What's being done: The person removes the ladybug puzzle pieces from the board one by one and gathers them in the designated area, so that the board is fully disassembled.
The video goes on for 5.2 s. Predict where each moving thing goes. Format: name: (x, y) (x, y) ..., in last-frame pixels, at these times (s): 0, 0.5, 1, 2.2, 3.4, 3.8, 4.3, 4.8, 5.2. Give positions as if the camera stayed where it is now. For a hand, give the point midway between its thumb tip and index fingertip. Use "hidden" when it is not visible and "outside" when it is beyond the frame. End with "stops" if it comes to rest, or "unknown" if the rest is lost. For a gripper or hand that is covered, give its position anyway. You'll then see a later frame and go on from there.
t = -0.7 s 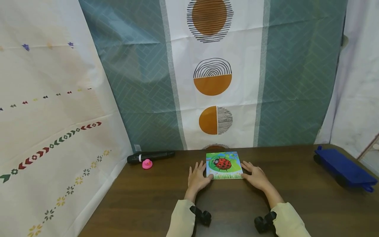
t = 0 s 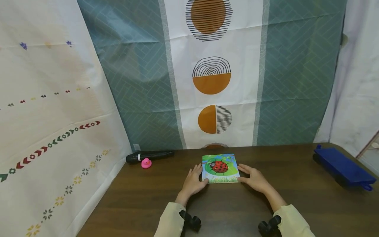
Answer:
ladybug puzzle board: (221, 169) (214, 174) (212, 176) stops
green corner puzzle piece: (209, 160) (209, 160) (209, 160) (209, 160) (201, 166) (202, 166) (209, 159) (235, 159) (246, 162)
left hand: (203, 173) (197, 178) (195, 181) stops
right hand: (236, 172) (231, 177) (229, 177) (203, 166) (205, 163) (206, 163) (215, 156) (240, 155) (249, 157)

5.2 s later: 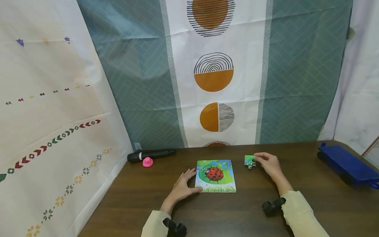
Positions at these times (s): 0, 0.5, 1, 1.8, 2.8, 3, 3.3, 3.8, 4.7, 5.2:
right hand: (252, 156) (253, 158) (254, 159) (253, 157) (207, 162) (207, 164) (206, 167) (205, 168) (209, 161) (211, 161)

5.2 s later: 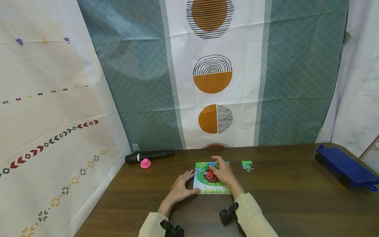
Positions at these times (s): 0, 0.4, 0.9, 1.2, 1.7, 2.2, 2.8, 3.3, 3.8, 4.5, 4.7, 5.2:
blue, green and red puzzle piece: (212, 165) (212, 165) (212, 165) (212, 165) (212, 165) (213, 162) (226, 157) (254, 157) (261, 163) stops
right hand: (209, 162) (209, 166) (209, 166) (209, 166) (210, 165) (211, 163) (227, 155) (254, 154) (262, 159) (261, 163) stops

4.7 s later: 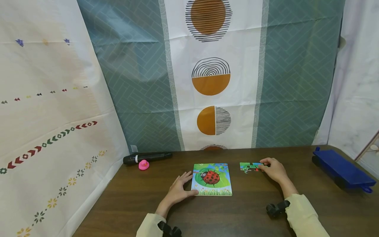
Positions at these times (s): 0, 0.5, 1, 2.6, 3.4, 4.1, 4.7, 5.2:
blue and green corner puzzle piece: (222, 168) (222, 168) (222, 168) (222, 168) (222, 170) (221, 169) (220, 167) (247, 159)
right hand: (259, 165) (259, 164) (246, 159) (215, 174) (217, 173) (218, 170) (220, 165) (248, 156)

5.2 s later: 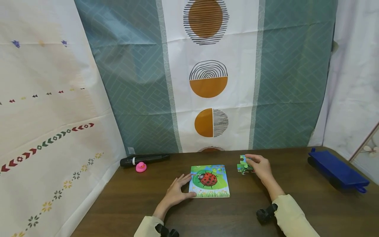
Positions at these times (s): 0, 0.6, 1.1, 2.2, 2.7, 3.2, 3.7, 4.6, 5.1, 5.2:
blue and green corner puzzle piece: (244, 161) (269, 167) stops
right hand: (245, 158) (268, 162) (271, 164) (269, 166) (273, 162) (230, 161) (200, 176) (198, 179) (198, 175) (198, 175)

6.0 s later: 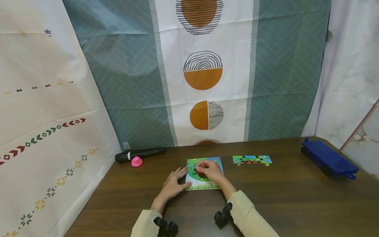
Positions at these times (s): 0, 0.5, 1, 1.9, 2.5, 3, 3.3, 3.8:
green leaf edge puzzle piece: (194, 172) (196, 166) (198, 165) (240, 168) stops
right hand: (194, 168) (197, 163) (201, 161) (242, 165) stops

